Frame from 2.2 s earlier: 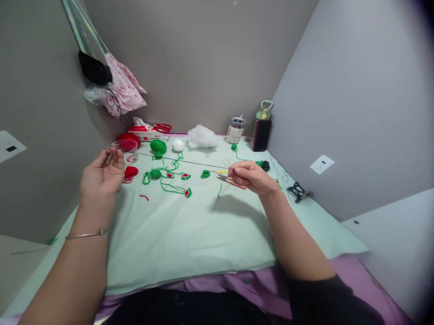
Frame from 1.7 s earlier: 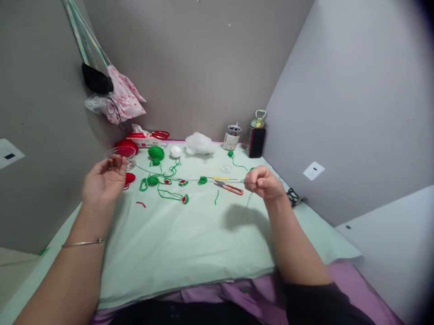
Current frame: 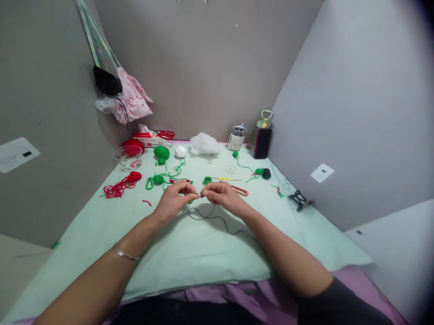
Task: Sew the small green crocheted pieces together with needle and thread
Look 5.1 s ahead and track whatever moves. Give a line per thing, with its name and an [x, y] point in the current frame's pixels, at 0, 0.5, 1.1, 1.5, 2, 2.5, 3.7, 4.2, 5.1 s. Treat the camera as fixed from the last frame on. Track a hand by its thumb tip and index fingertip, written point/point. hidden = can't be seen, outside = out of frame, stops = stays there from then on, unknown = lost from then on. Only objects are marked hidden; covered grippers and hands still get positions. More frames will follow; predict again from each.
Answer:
stuffed oval green crocheted piece: [259, 172] [259, 172] [259, 172] [259, 172] [259, 172] [259, 172] hidden [218, 172] [194, 185]
left hand: [200, 195]/[195, 196] [194, 184]/[187, 184] [197, 188]/[194, 197] [197, 184]/[195, 191] [198, 194]/[201, 198] [202, 196]/[195, 197] [203, 195]/[202, 195] [202, 193]/[202, 192] [193, 184]/[191, 183]
right hand: [203, 192]/[203, 198] [206, 189]/[206, 195] [209, 183]/[209, 189] [203, 193]/[202, 199] [204, 192]/[204, 199] [204, 193]/[202, 198] [258, 174]/[253, 171] [225, 170]/[222, 164] [251, 229]/[252, 238]

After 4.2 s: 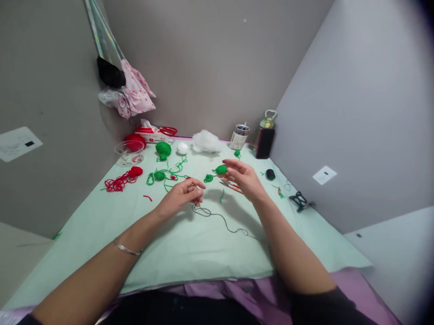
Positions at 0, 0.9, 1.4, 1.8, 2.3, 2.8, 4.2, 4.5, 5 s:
black thread with sewing needle: [216, 215] [211, 215] [202, 211] [201, 210] [201, 211] [200, 209] [201, 203] stops
stuffed oval green crocheted piece: [221, 170] [197, 182] [194, 179] [193, 179] [188, 176] [158, 164] [180, 190] [189, 179] [190, 180]
left hand: [204, 190]/[204, 189] [195, 181]/[193, 180] [191, 177]/[191, 177] [190, 177]/[192, 176] [184, 173]/[185, 173] [157, 161]/[160, 159] [189, 177]/[191, 178] [186, 180]/[188, 176] [189, 179]/[193, 175]
right hand: [228, 167]/[225, 162] [252, 228]/[252, 236] [222, 215]/[215, 214] [207, 185]/[207, 185] [205, 189]/[201, 192] [202, 192]/[201, 195] [211, 185]/[209, 188] [203, 189]/[205, 192] [205, 188]/[206, 190]

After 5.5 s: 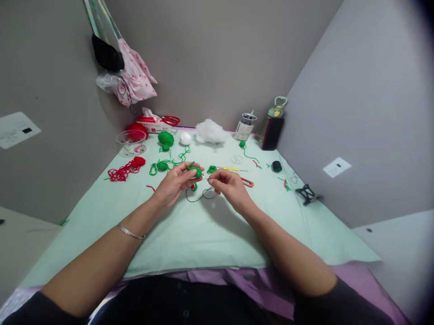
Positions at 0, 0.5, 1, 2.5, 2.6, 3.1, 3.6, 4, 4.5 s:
stuffed oval green crocheted piece: [196, 172] [199, 172] [199, 172] [203, 171] [203, 171] [205, 176] [206, 178] [206, 178] [206, 184]
left hand: [199, 170]/[199, 167] [179, 154]/[181, 155] [199, 171]/[197, 166] [201, 173]/[204, 167] [200, 172]/[205, 166] [204, 177]/[211, 172] [206, 179]/[213, 173] [205, 180]/[210, 176] [206, 187]/[211, 187]
right hand: [209, 181]/[210, 183] [207, 180]/[209, 181] [207, 181]/[206, 180] [209, 180]/[208, 177] [209, 179]/[208, 176] [206, 184]/[206, 178] [207, 183]/[207, 179] [210, 178]/[207, 174] [208, 183]/[207, 184]

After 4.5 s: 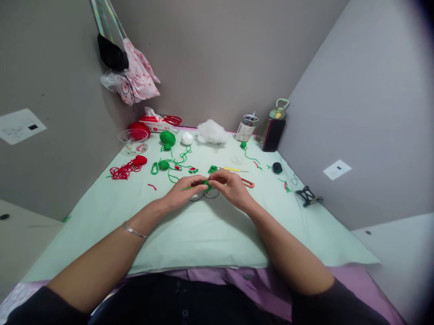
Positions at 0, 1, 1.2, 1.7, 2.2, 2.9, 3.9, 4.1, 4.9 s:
black thread with sewing needle: [207, 196] [208, 196] [209, 197] [247, 169] [208, 182] [232, 166] [209, 216] [217, 178] [206, 196]
stuffed oval green crocheted piece: [207, 184] [206, 184] [209, 188] [203, 179] [203, 179] [207, 184] [193, 164] [192, 162] [200, 170]
left hand: [208, 187]/[212, 187] [207, 191]/[211, 181] [211, 194]/[211, 186] [205, 181]/[206, 178] [203, 175]/[209, 177] [205, 189]/[211, 181] [197, 170]/[194, 160] [195, 167]/[192, 156] [204, 176]/[199, 166]
right hand: [209, 182]/[208, 184] [210, 180]/[211, 182] [216, 174]/[219, 176] [288, 143]/[300, 152] [209, 180]/[209, 189] [247, 153]/[255, 156] [227, 205]/[218, 211] [240, 163]/[229, 167] [211, 182]/[210, 185]

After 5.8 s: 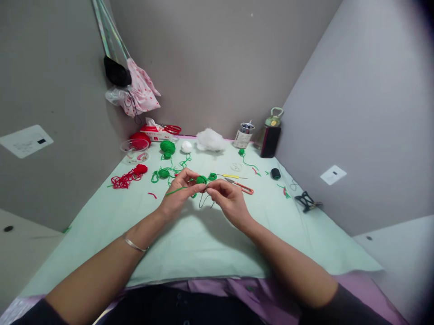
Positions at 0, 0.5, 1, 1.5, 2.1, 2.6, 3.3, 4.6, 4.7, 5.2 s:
black thread with sewing needle: [203, 202] [202, 202] [204, 201] [203, 201] [219, 188] [249, 182] [218, 192] [208, 209] [207, 207] [205, 205]
stuffed oval green crocheted piece: [201, 181] [200, 180] [203, 182] [202, 183] [207, 193] [202, 197] [203, 193] [201, 180] stops
left hand: [206, 185]/[196, 179] [206, 184]/[195, 180] [207, 185]/[196, 181] [207, 187]/[203, 179] [212, 200]/[212, 191] [205, 203]/[207, 199] [207, 197]/[208, 192] [201, 182]/[203, 174] stops
right hand: [207, 189]/[207, 192] [207, 190]/[204, 189] [206, 188]/[209, 193] [207, 187]/[210, 184] [228, 174]/[230, 176] [314, 150]/[316, 160] [226, 174]/[225, 184] [228, 173]/[219, 176] [220, 180]/[214, 182] [213, 188]/[213, 195]

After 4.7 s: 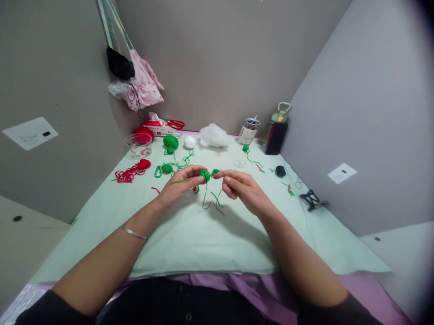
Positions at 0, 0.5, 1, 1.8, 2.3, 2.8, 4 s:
black thread with sewing needle: [210, 203] [208, 201] [208, 201] [210, 199] [209, 201] [211, 201] [223, 185]
stuffed oval green crocheted piece: [205, 175] [205, 175] [204, 177] [205, 178] [206, 179] [209, 183] [208, 187]
left hand: [205, 178]/[207, 171] [206, 179]/[206, 172] [206, 181]/[205, 174] [206, 180]/[204, 176] [210, 183]/[205, 177] [213, 189]/[211, 182] [211, 188]/[212, 187]
right hand: [224, 176]/[218, 178] [217, 185]/[217, 191] [215, 187]/[216, 192] [210, 186]/[210, 187] [210, 185]/[216, 185] [218, 180]/[218, 182] [229, 174]/[231, 177]

